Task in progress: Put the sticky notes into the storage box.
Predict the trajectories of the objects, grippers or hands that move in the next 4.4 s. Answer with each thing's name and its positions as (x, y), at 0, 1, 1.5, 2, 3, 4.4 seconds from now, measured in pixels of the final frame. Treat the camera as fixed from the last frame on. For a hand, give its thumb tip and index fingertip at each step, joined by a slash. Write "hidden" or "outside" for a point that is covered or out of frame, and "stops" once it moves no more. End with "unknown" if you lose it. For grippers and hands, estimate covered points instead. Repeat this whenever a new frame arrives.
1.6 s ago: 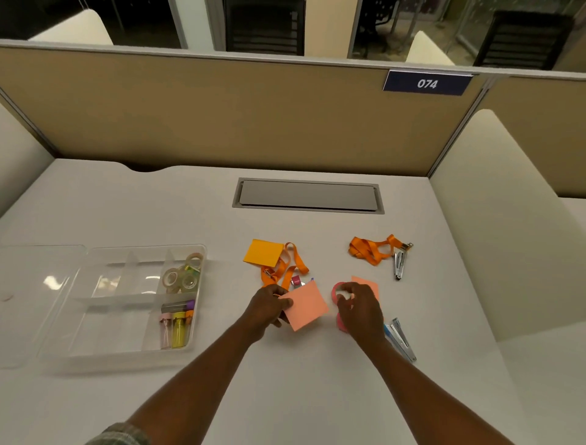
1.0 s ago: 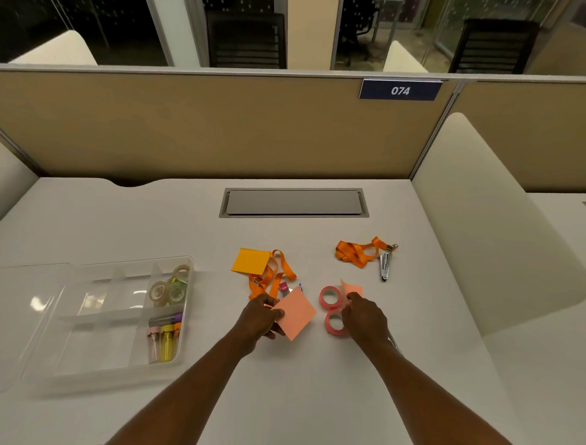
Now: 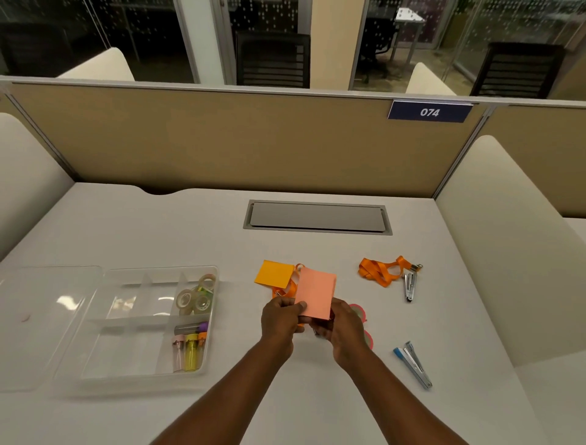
pink sticky note pad: (316, 294) (321, 302) (315, 293) (293, 292) (243, 291) (263, 334)
orange sticky note pad: (275, 274) (276, 273) (274, 264) (271, 269) (259, 292) (263, 348)
left hand: (302, 302)/(297, 303) (282, 306)/(276, 284) (272, 278)/(271, 265) (254, 271)/(253, 260) (231, 294)/(238, 291) (243, 342)/(247, 338)
right hand: (331, 303)/(324, 302) (330, 307)/(333, 305) (323, 297)/(326, 293) (302, 291)/(303, 288) (261, 287)/(258, 287) (277, 350)/(279, 339)

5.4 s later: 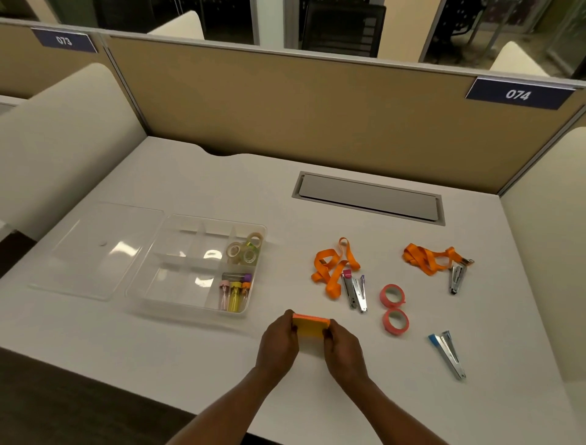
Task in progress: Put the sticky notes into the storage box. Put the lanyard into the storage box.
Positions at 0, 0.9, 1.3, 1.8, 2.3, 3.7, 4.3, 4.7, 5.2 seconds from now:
pink sticky note pad: (311, 318) (272, 271) (215, 246) stops
orange sticky note pad: (310, 327) hidden hidden (199, 230) (204, 231) hidden hidden hidden hidden
orange lanyard: (334, 268) (334, 268) (334, 268) (334, 268) (334, 268) (334, 268) (335, 265) (334, 263) (338, 248)
left hand: (293, 323)/(301, 326) (252, 277)/(245, 262) (192, 251)/(193, 249) (195, 246)/(199, 242) (195, 243)/(202, 238) (331, 311)/(345, 291) (338, 307)/(342, 294) (331, 284)/(329, 286) (374, 191)/(372, 204)
right hand: (329, 332)/(320, 330) (277, 275)/(274, 269) (224, 253)/(229, 245) (232, 270)/(253, 247) (231, 271)/(252, 247) (329, 314)/(336, 295) (350, 306)/(352, 300) (353, 304)/(354, 298) (324, 246)/(332, 240)

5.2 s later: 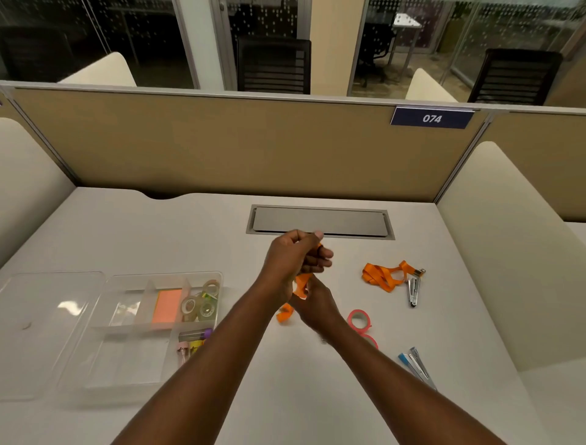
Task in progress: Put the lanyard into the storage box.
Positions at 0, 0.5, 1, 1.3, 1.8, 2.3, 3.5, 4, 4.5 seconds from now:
orange lanyard: (295, 294) (290, 236) (331, 269) (325, 263) (313, 265) (314, 264) (256, 270) (172, 279) (143, 285)
orange lanyard: (387, 275) (387, 275) (387, 275) (387, 275) (384, 272) (362, 258) (291, 241) (182, 270) (151, 272)
left hand: (319, 233)/(320, 245) (257, 155)/(267, 164) (337, 284)/(318, 226) (339, 266)/(338, 258) (322, 265)/(320, 273) (324, 261)/(321, 270) (269, 281)/(268, 265) (179, 239)/(188, 236) (143, 264)/(141, 252)
right hand: (281, 291)/(288, 283) (307, 290)/(300, 292) (321, 251)/(312, 252) (328, 246)/(319, 240) (376, 282)/(378, 262) (369, 249)/(369, 247) (291, 202)/(302, 212) (190, 242)/(163, 253) (157, 254)/(133, 267)

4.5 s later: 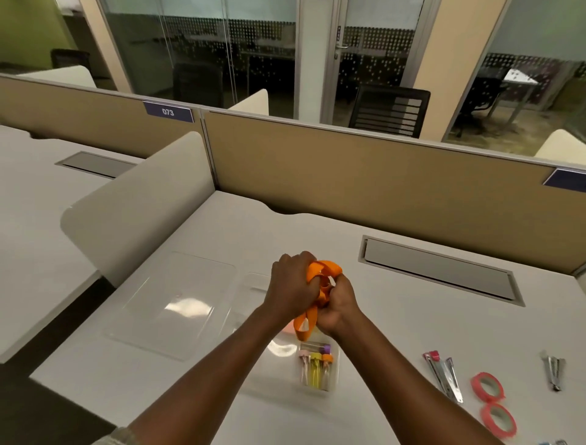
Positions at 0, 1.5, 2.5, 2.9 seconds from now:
orange lanyard: (316, 289) (260, 282) (256, 285) (259, 297)
orange lanyard: (322, 280) (261, 281) (256, 285) (259, 297)
left hand: (319, 271)/(312, 260) (264, 291)/(258, 291) (273, 310)/(268, 292) (325, 325)/(323, 307)
right hand: (327, 265)/(302, 271) (257, 272)/(256, 277) (285, 295)/(283, 293) (333, 317)/(329, 313)

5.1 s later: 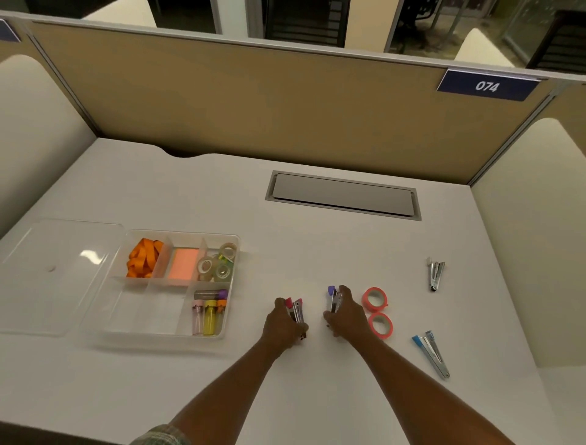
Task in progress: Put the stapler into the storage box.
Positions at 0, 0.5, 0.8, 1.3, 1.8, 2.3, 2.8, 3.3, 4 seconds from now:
pink-tipped stapler: (295, 314) (269, 292) (214, 282) (146, 281) (164, 288) (170, 297) (156, 306) stops
purple-tipped stapler: (334, 301) (289, 303) (230, 298) (172, 299) (176, 290) (175, 299) (174, 303) stops
blue-tipped stapler: (432, 354) (432, 354) (432, 354) (432, 354) (432, 354) (432, 354) (432, 354) (432, 354) (423, 344)
left hand: (306, 327)/(293, 310) (262, 307)/(262, 304) (203, 293)/(204, 286) (146, 282)/(144, 266) (161, 294)/(155, 288) (166, 298)/(164, 288) (195, 288)/(188, 280) (298, 297)/(289, 291) (398, 328)/(387, 319)
right hand: (330, 313)/(340, 289) (274, 301)/(272, 289) (210, 290)/(205, 279) (153, 292)/(156, 282) (160, 290)/(166, 282) (160, 297)/(160, 291) (189, 282)/(191, 274) (304, 297)/(305, 290) (426, 352)/(432, 331)

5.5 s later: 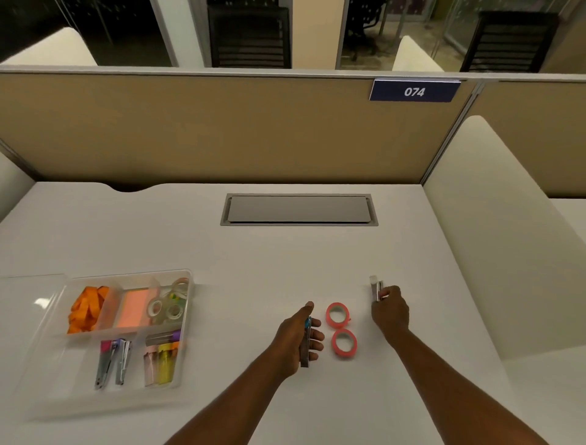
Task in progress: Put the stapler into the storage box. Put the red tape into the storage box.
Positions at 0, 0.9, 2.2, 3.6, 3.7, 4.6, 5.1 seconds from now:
blue-tipped stapler: (306, 341) (118, 363) hidden (109, 369) stops
white-tipped stapler: (376, 289) (159, 335) hidden (127, 357) (127, 357) (127, 357) hidden
red tape roll: (337, 315) (337, 315) (337, 315) (326, 323) (315, 333) (178, 322) (47, 356)
red tape roll: (344, 343) (344, 343) (344, 343) (341, 343) (341, 351) (194, 320) (64, 343)
left hand: (312, 305)/(320, 328) (120, 335)/(136, 344) (131, 328)/(130, 319) (319, 345)/(322, 321) (314, 349)/(314, 329) (169, 324)/(167, 313) (54, 362)/(38, 347)
right hand: (379, 303)/(382, 295) (153, 333)/(151, 327) (128, 342)/(136, 333) (343, 368)/(342, 345) (343, 366)/(340, 348) (176, 318)/(186, 309) (34, 355)/(56, 328)

